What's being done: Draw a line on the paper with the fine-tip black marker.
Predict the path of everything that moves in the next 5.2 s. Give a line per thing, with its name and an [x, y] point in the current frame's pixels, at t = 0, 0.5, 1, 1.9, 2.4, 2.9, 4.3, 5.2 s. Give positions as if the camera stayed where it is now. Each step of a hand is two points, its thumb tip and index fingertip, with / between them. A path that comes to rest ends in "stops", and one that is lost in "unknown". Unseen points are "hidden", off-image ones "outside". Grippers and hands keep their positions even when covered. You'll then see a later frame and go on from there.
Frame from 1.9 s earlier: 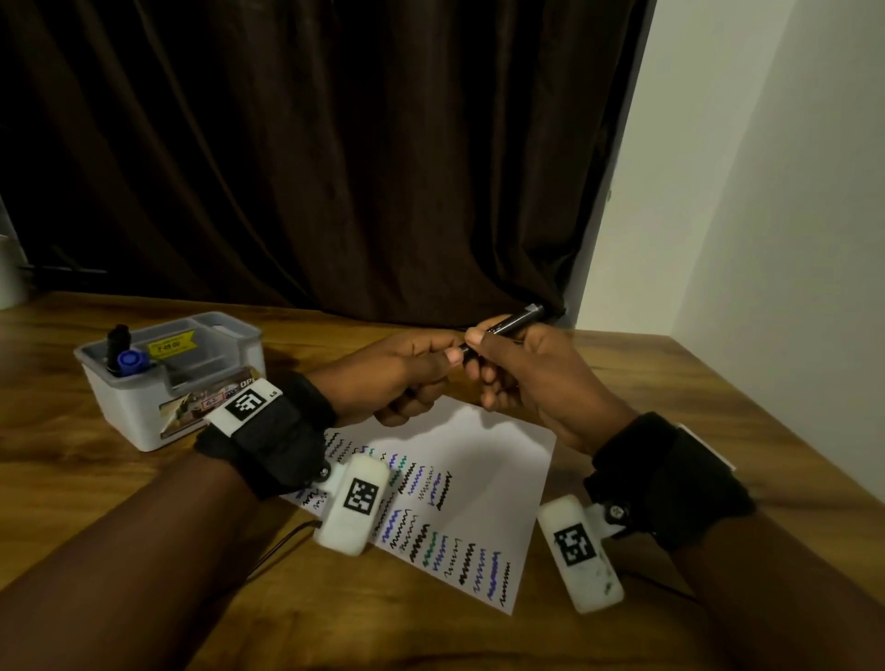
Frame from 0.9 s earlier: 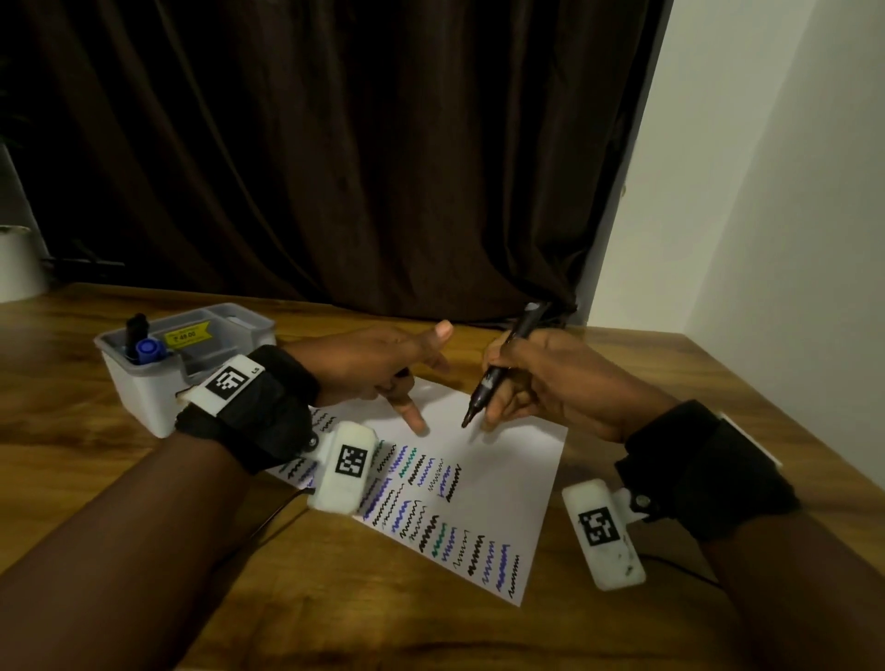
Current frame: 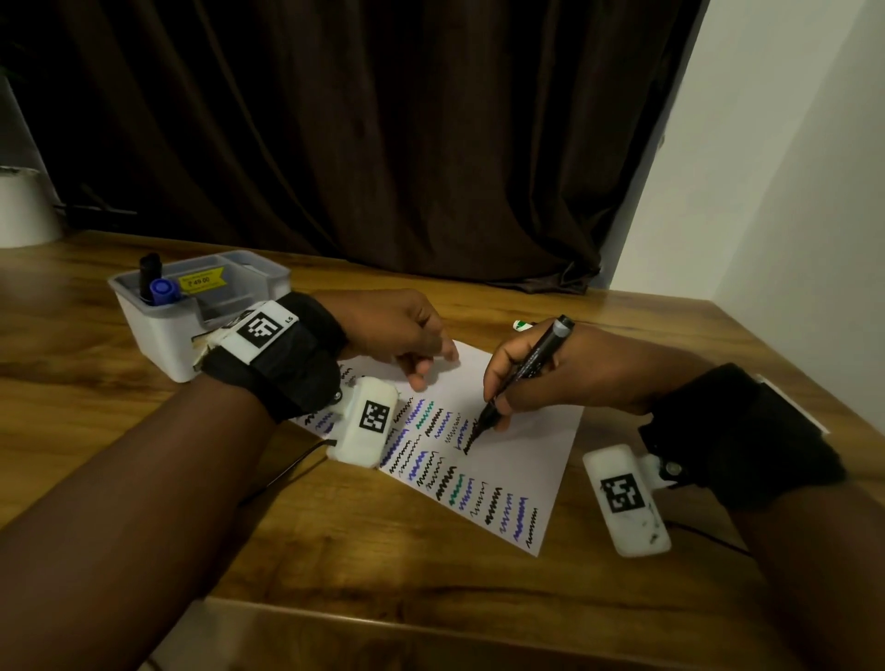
black fine-tip marker: [520, 379] [520, 382] [520, 387] [524, 381] [523, 377] [525, 373] [559, 279] [544, 289]
black marker cap: hidden hidden hidden hidden hidden hidden [432, 291] [459, 299]
left hand: [444, 349]/[440, 370] [433, 347]/[448, 357] [433, 348]/[457, 356] [432, 348]/[454, 357] [432, 349]/[455, 357] [432, 349]/[455, 357] [448, 312]/[470, 302] [460, 323]/[471, 300]
right hand: [499, 399]/[487, 399] [501, 406]/[488, 405] [500, 411]/[487, 410] [503, 406]/[494, 406] [503, 401]/[493, 403] [505, 398]/[495, 400] [540, 272]/[524, 274] [526, 283]/[519, 284]

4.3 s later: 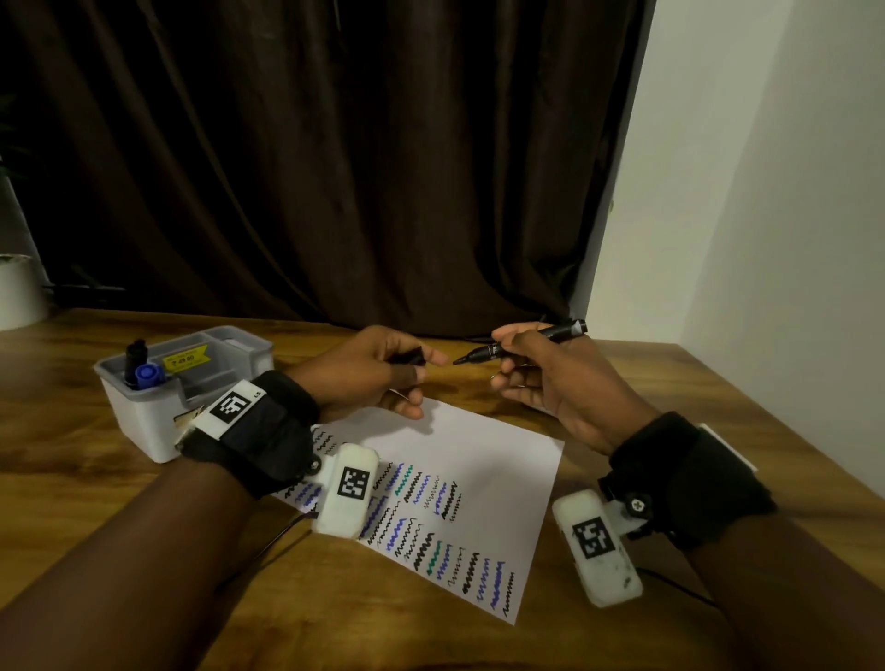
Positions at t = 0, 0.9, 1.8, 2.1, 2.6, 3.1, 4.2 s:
black fine-tip marker: [523, 342] [510, 352] [486, 359] [489, 361] [481, 366] [418, 309] [100, 334]
black marker cap: [407, 358] [432, 365] hidden hidden hidden hidden hidden
left hand: [422, 378]/[443, 366] [433, 388]/[444, 364] [458, 346]/[449, 383] [456, 345]/[441, 384] [457, 344]/[434, 388] [387, 307]/[395, 315] [118, 327]/[107, 332]
right hand: [505, 336]/[491, 339] [492, 347]/[487, 348] [471, 369]/[466, 356] [473, 361]/[466, 359] [475, 352]/[467, 370] [461, 418]/[451, 422] [458, 433]/[454, 442]

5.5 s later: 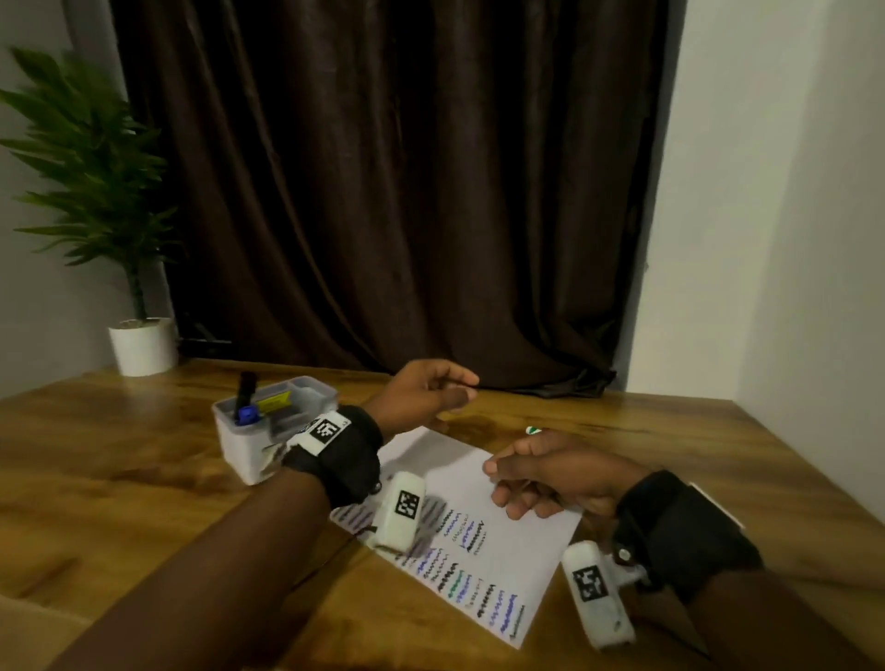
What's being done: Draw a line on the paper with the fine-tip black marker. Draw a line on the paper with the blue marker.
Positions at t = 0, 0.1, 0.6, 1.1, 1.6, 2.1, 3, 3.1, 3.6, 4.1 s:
blue marker with white barrel: hidden hidden [596, 469] [591, 459] [532, 386] [516, 399] [527, 394] [533, 395] [504, 460] [520, 450]
blue marker cap: hidden hidden [634, 488] [628, 489] [548, 465] [465, 440] [442, 445] [440, 445] [428, 447] [424, 457]
left hand: [470, 396]/[474, 385] [479, 393]/[485, 384] [467, 399]/[476, 395] [472, 399]/[480, 393] [490, 403]/[498, 395] [495, 412]/[509, 433] [502, 414]/[501, 431] [495, 406]/[493, 432] [477, 405]/[471, 432] [477, 412]/[468, 445]
right hand: [484, 463]/[488, 478] [506, 437]/[509, 453] [593, 427]/[610, 437] [605, 476]/[622, 478] [504, 390]/[498, 392] [511, 398]/[501, 396] [518, 383]/[504, 404] [528, 383]/[511, 403] [496, 447]/[485, 475] [502, 469]/[494, 469]

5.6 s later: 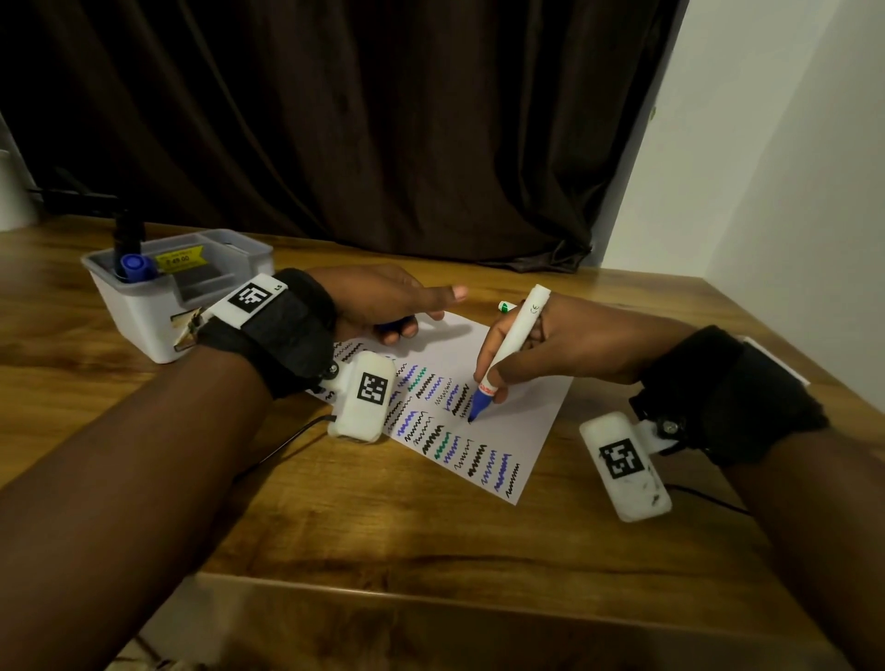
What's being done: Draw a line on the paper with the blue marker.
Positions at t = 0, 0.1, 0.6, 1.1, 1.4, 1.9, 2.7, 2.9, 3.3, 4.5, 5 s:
blue marker with white barrel: [509, 351] [509, 351] [512, 348] [514, 341] [518, 339] [520, 334] [546, 257] [543, 252] [530, 259] [507, 257] [482, 248]
blue marker cap: [393, 327] [393, 327] [392, 327] [392, 327] [392, 327] [393, 327] [439, 288] [452, 281] [457, 284] hidden [428, 254]
left hand: [463, 288]/[444, 320] [463, 286]/[445, 320] [463, 288]/[445, 320] [464, 289]/[446, 321] [463, 290]/[445, 321] [467, 294]/[447, 324] [446, 307]/[456, 263] [459, 304]/[463, 259] [464, 307]/[474, 260] [487, 259]/[490, 267] [462, 262]/[477, 246]
right hand: [489, 375]/[482, 375] [491, 373]/[484, 374] [493, 371]/[489, 372] [494, 363]/[487, 365] [496, 363]/[490, 365] [500, 358]/[492, 360] [528, 260]/[509, 254] [531, 245]/[514, 251] [511, 263]/[502, 258] [529, 247]/[500, 241] [504, 308]/[491, 309]

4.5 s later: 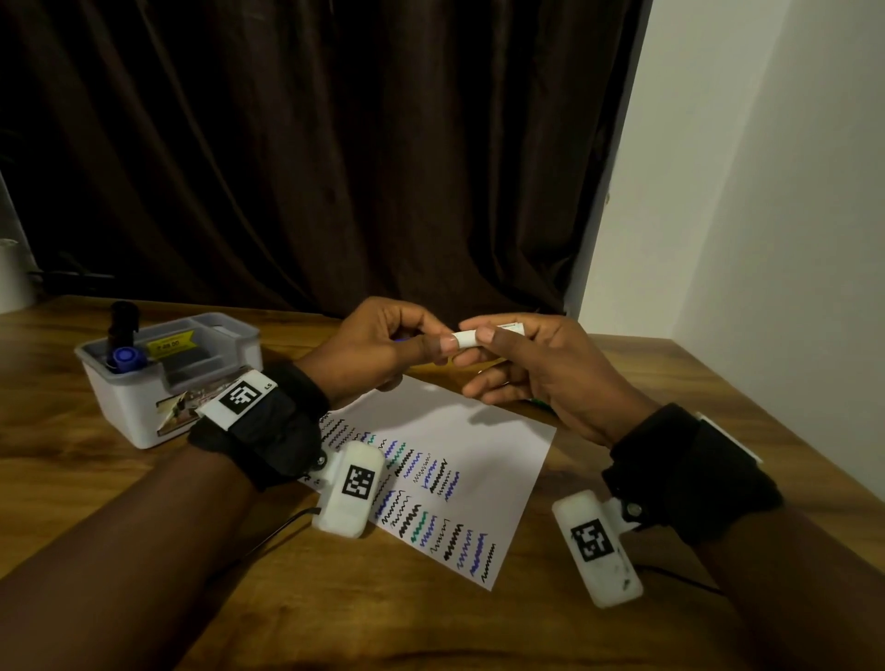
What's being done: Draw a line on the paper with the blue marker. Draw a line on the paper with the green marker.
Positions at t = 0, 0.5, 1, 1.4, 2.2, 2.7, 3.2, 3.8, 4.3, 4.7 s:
blue marker with white barrel: [467, 339] [448, 328] [297, 263] [203, 259] [227, 291] [239, 309] stops
blue marker cap: hidden [398, 335] [254, 215] [191, 210] [223, 268] [240, 298] stops
green marker with white barrel: [479, 374] [479, 374] [479, 374] [479, 374] [479, 374] [479, 374] [522, 390] [523, 313] [519, 327] [491, 336]
green marker cap: hidden hidden hidden hidden hidden [554, 402] [548, 403] [476, 339] [473, 344] [429, 376]
left hand: [449, 341]/[454, 347] [430, 341]/[444, 325] [283, 246]/[275, 230] [216, 242]/[194, 218] [366, 267]/[359, 255] [438, 342]/[441, 340] [430, 346]/[432, 349] [445, 328]/[451, 335] [465, 350]/[468, 349] [463, 344]/[467, 376]
right hand: [485, 331]/[461, 324] [469, 384]/[459, 384] [467, 418]/[454, 419] [466, 422]/[452, 419] [458, 414]/[443, 413] [562, 346]/[561, 356] [520, 387]/[542, 382] [498, 327]/[490, 326] [489, 324]/[479, 329] [471, 349]/[463, 338]

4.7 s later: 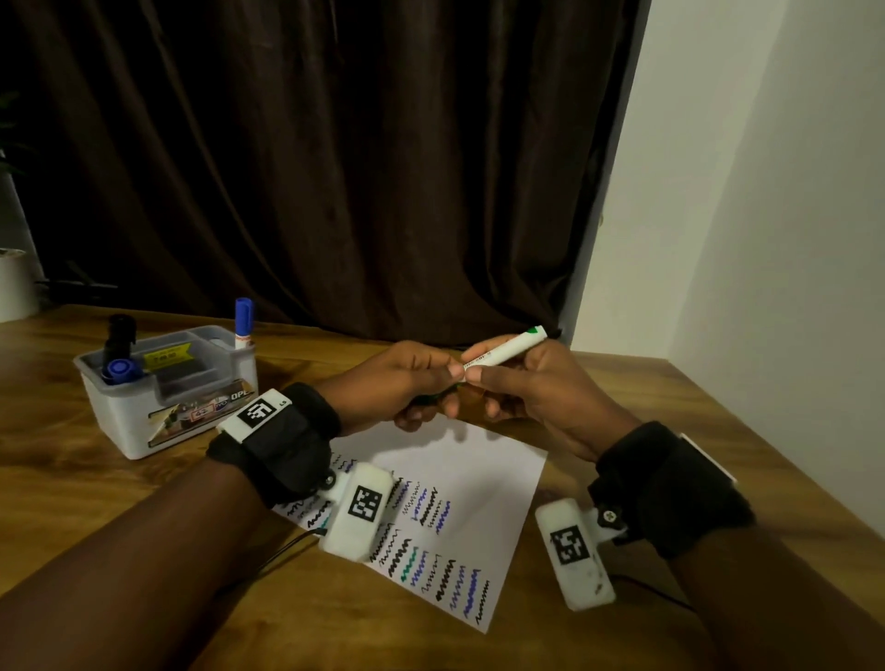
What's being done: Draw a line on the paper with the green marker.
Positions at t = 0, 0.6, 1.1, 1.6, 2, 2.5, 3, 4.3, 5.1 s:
green marker with white barrel: [491, 358] [497, 352] [475, 402] [469, 442] [474, 461] [470, 469] [473, 468] [476, 455] [509, 369]
green marker cap: [429, 398] hidden hidden [405, 422] hidden hidden hidden hidden hidden
left hand: [463, 367]/[466, 399] [472, 355]/[480, 379] [442, 324]/[448, 368] [456, 364]/[442, 409] [460, 377]/[433, 429] [461, 378]/[433, 430] [463, 378]/[434, 430] [462, 376]/[435, 430] [428, 325]/[438, 338]
right hand: [471, 372]/[463, 361] [488, 361]/[473, 351] [474, 395]/[475, 409] [463, 442]/[454, 450] [473, 460]/[461, 464] [470, 470]/[460, 470] [474, 466]/[461, 468] [476, 452]/[467, 457] [496, 361]/[491, 363]

